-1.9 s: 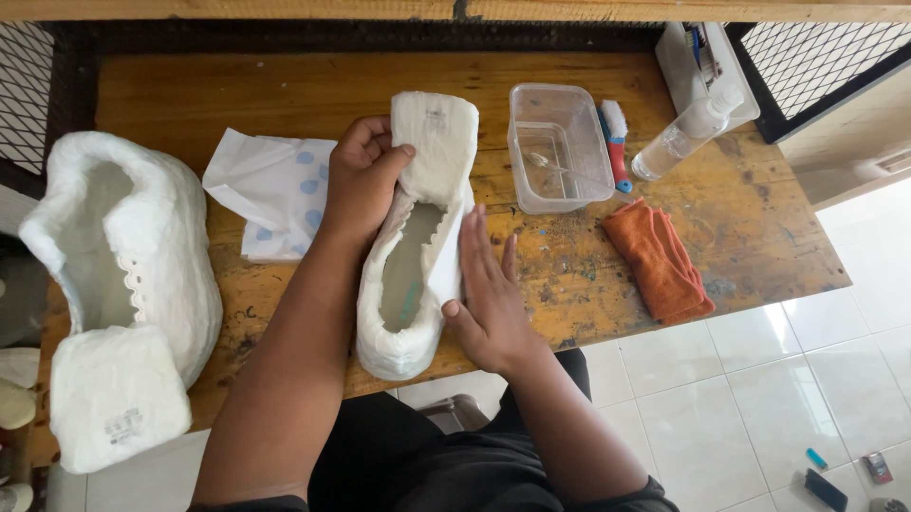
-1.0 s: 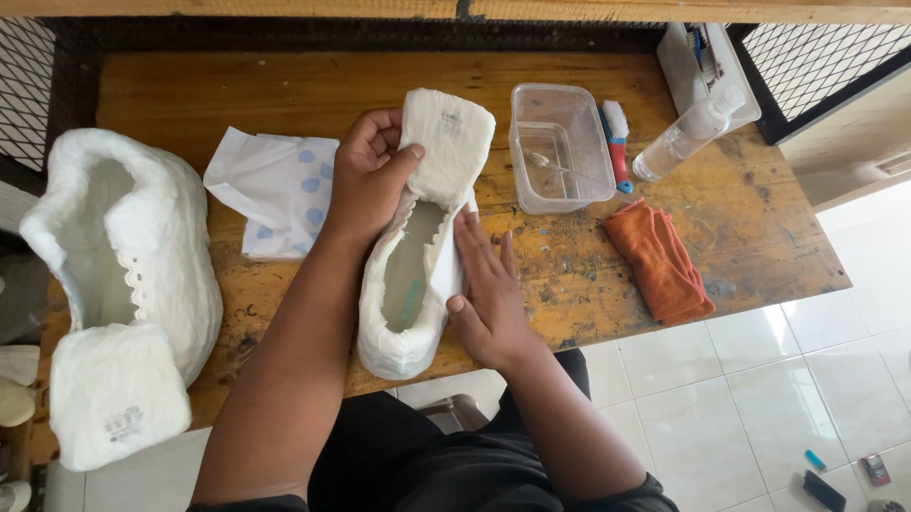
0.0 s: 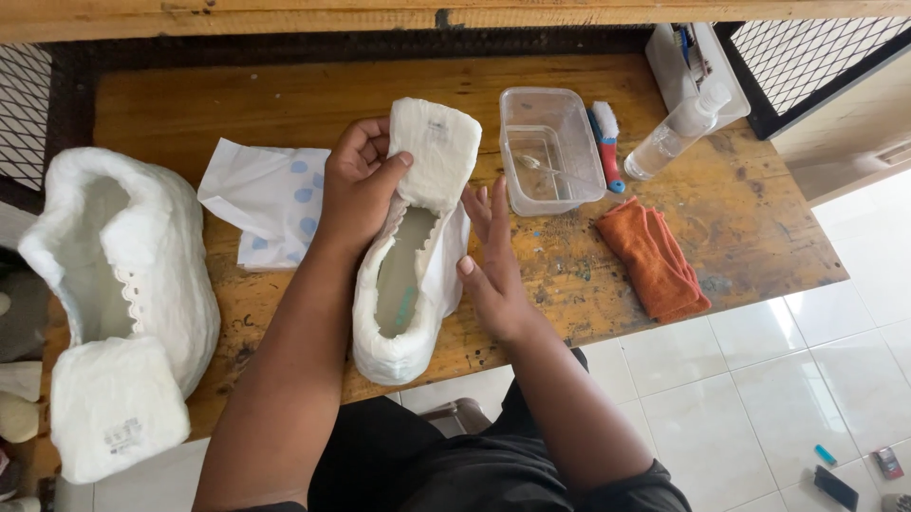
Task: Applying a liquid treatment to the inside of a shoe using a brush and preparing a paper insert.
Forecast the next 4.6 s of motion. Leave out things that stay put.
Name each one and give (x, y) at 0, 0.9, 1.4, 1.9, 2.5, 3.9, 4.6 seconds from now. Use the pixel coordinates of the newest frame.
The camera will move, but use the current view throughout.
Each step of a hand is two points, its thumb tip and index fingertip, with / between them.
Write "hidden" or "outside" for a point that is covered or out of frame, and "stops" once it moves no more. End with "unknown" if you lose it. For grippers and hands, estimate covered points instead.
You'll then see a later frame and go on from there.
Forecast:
clear toothbrush: (552, 171) (552, 171) (552, 171) (562, 170) (580, 161) (467, 282) (465, 283)
left hand: (409, 155)/(400, 124) (411, 155)/(402, 122) (409, 159)/(398, 130) (401, 152)/(391, 131) (398, 148)/(387, 127) stops
right hand: (463, 260)/(502, 180) (451, 254)/(499, 173) (525, 239)/(538, 203) (586, 182)/(587, 171) (606, 184)/(609, 180) (481, 318)/(461, 320) (477, 313)/(460, 323)

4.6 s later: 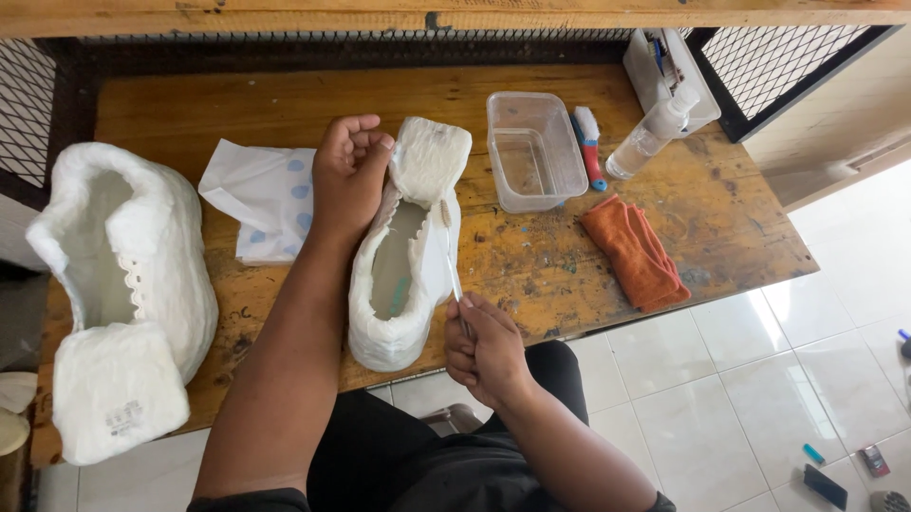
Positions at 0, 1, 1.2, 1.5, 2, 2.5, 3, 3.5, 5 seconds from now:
clear toothbrush: (454, 273) (482, 266) (510, 252) (567, 179) (544, 172) (562, 158) (453, 298) (455, 286) (460, 313)
right hand: (466, 302)/(450, 312) (483, 306)/(469, 314) (527, 294)/(507, 299) (581, 205)/(581, 189) (567, 185)/(558, 173) (588, 179)/(579, 160) (479, 330)/(464, 316) (481, 314)/(466, 301) (491, 334)/(481, 323)

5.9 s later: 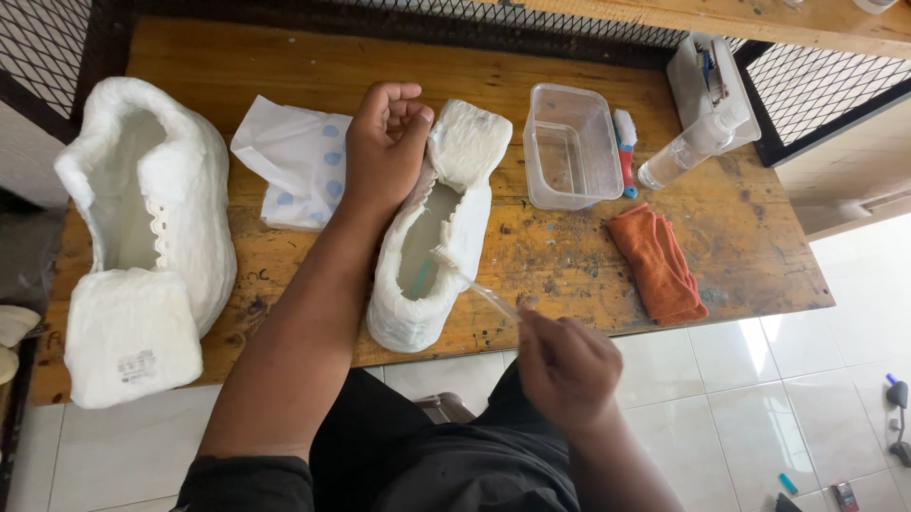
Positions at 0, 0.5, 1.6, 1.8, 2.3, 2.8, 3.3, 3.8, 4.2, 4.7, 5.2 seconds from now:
clear toothbrush: (492, 297) (602, 181) (515, 275) (505, 283) (496, 291) (507, 295) (498, 300) (494, 303) (508, 321) (494, 321) (482, 309)
right hand: (527, 324)/(525, 318) (624, 203)/(614, 191) (562, 302)/(551, 288) (548, 309)/(539, 296) (536, 315)/(527, 303) (547, 323)/(550, 318) (546, 331)/(534, 328) (540, 329)/(529, 325) (556, 376)/(545, 342) (496, 376)/(491, 352) (488, 360)/(480, 331)

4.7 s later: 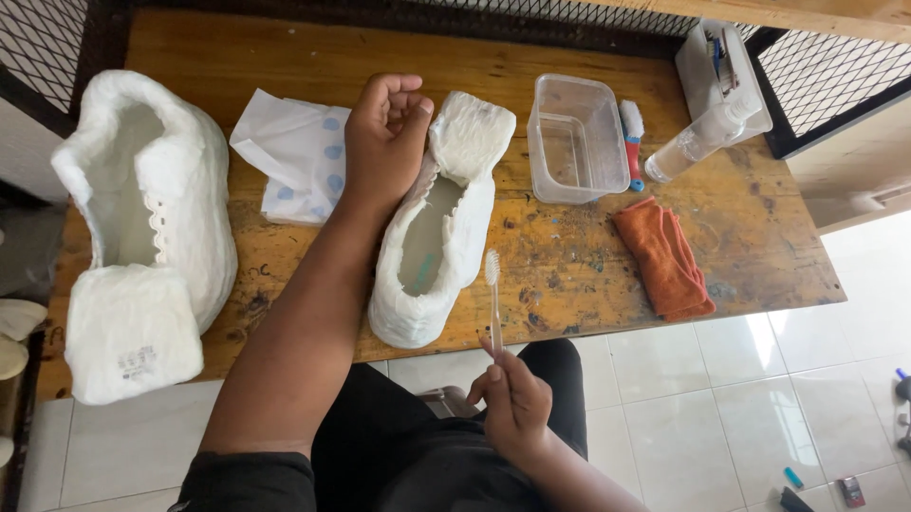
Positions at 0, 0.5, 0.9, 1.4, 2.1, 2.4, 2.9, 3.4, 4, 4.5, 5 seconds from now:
clear toothbrush: (495, 317) (483, 304) (488, 292) (488, 287) (498, 271) (512, 252) (502, 239) (497, 237) (494, 252) (492, 261) (494, 260)
right hand: (497, 372)/(492, 348) (489, 356)/(481, 327) (495, 341)/(482, 322) (493, 334)/(473, 339) (505, 315)/(495, 291) (515, 294)/(507, 275) (501, 275)/(498, 253) (500, 278)/(497, 253) (493, 293)/(489, 261) (495, 306)/(487, 275) (498, 309)/(492, 281)

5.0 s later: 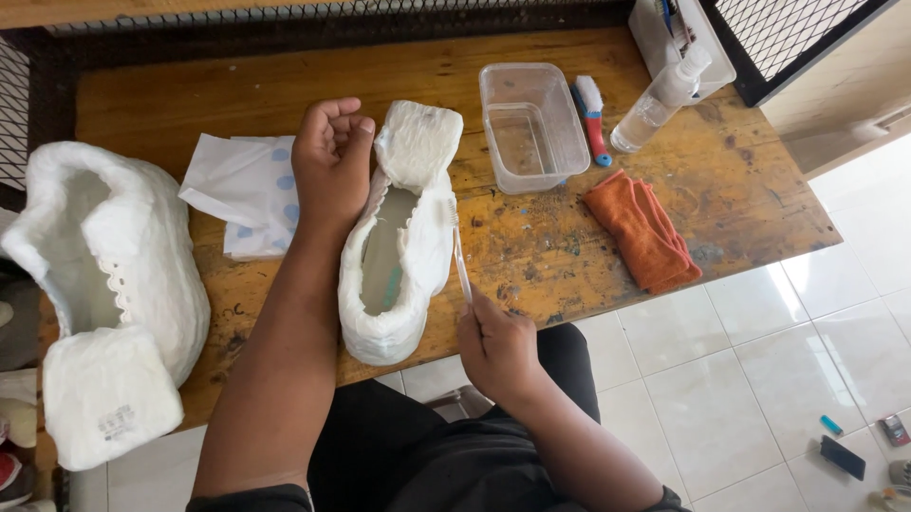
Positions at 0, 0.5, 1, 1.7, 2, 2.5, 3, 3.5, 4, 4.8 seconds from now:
clear toothbrush: (461, 265) (468, 252) (496, 238) (478, 238) (479, 241) (478, 239) (476, 240) (482, 238) (544, 160) (518, 147)
right hand: (472, 313)/(463, 285) (481, 292)/(472, 269) (501, 282)/(500, 263) (489, 285)/(486, 260) (490, 284)/(486, 258) (489, 285)/(488, 257) (490, 284)/(486, 254) (497, 283)/(493, 252) (561, 199)/(561, 175) (569, 223)/(578, 181)

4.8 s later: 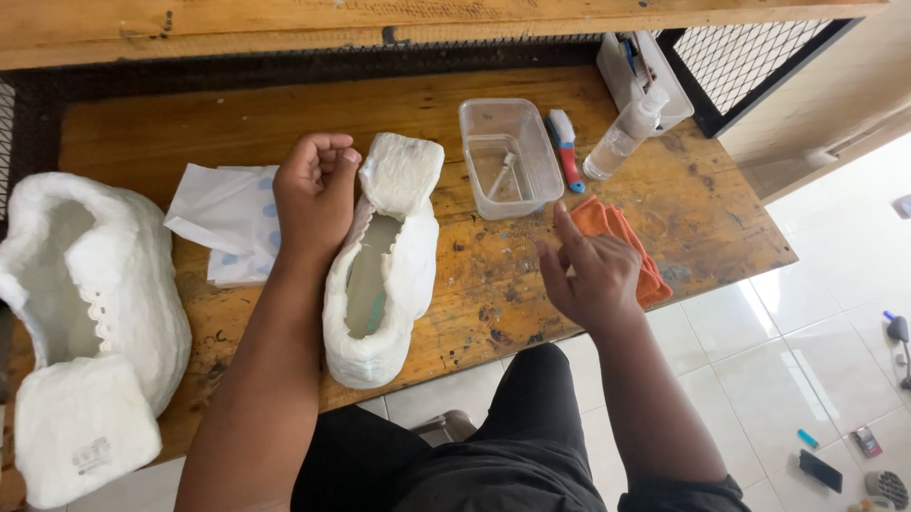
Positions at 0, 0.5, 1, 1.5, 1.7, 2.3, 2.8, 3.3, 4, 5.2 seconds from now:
left hand: (348, 151)/(348, 139) (345, 149)/(346, 138) (345, 151)/(348, 138) (346, 151)/(349, 141) (345, 151)/(346, 137) (473, 332)/(462, 300) (597, 367)/(601, 347) (589, 382)/(575, 358) (583, 375)/(570, 364) (598, 420)/(585, 425)
right hand: (549, 247)/(557, 208) (564, 291)/(580, 255) (555, 329)/(566, 291) (562, 335)/(597, 284) (556, 339)/(577, 292) (572, 358)/(582, 318) (557, 395)/(560, 378) (581, 385)/(563, 393) (576, 376)/(553, 387) (559, 491)/(528, 356)

